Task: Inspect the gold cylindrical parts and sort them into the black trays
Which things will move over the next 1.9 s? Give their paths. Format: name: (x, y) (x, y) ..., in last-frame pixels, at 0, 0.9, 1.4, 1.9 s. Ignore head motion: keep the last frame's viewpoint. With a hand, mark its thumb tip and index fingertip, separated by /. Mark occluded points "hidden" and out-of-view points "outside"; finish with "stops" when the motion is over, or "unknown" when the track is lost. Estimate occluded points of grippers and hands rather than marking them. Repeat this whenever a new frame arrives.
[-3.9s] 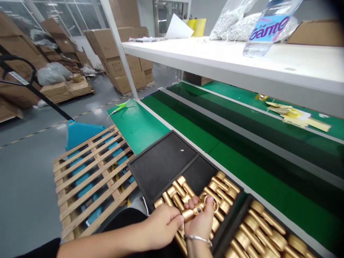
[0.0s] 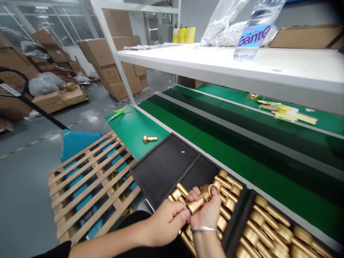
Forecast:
gold handheld mini fan: (201, 201) (217, 219) outside hidden
left hand: (187, 213)/(180, 224) (204, 225)/(199, 239) unknown
right hand: (213, 186)/(205, 192) (246, 213)/(231, 215) outside unknown

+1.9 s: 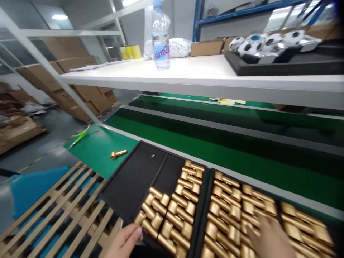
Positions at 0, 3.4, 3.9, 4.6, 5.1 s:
left hand: (142, 226)/(139, 242) (128, 223)/(126, 240) (129, 213)/(128, 228) (120, 221)/(121, 233) (123, 227)/(120, 238)

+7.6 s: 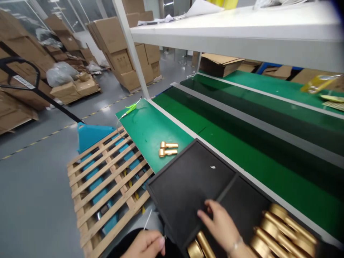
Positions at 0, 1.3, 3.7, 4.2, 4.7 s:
gold handheld mini fan: (169, 145) (169, 145) (187, 142) (204, 156) (204, 156)
gold handheld mini fan: (168, 153) (168, 153) (182, 150) (197, 162) (197, 162)
gold handheld mini fan: (205, 245) outside (183, 169) stops
gold handheld mini fan: (196, 251) (196, 251) (196, 251) (196, 251) outside
left hand: (166, 239)/outside outside unknown
right hand: (199, 209)/(203, 203) outside (182, 154)/(183, 149) (201, 218)/(205, 209) outside

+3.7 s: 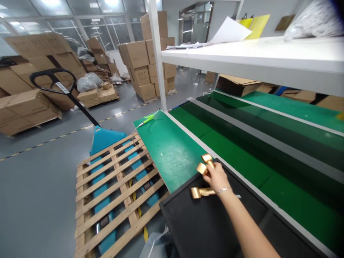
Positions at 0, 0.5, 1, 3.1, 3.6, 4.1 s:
gold handheld mini fan: (209, 161) (229, 181) stops
gold handheld mini fan: (204, 170) (221, 186) stops
gold handheld mini fan: outside outside outside (220, 251) stops
right hand: (205, 175)/(205, 169) outside/(238, 252) outside outside unknown

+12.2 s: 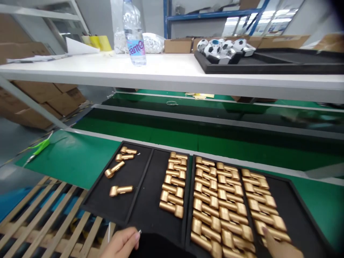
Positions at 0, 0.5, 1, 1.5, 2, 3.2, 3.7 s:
gold handheld mini fan: (271, 231) (249, 213) hidden hidden hidden hidden hidden
gold handheld mini fan: (171, 209) (171, 214) (133, 202) (134, 202) (140, 199) (245, 189) hidden
left hand: (139, 231)/(132, 249) (119, 224)/(116, 243) (114, 210)/(115, 227) (121, 225)/(121, 236) (126, 217)/(128, 232) (130, 218)/(126, 236) (147, 215)/(143, 232)
right hand: (254, 224)/(270, 233) (174, 221)/(174, 214) (137, 208)/(151, 186) (150, 182)/(142, 190) (150, 185)/(146, 193) (241, 190)/(249, 195) unknown

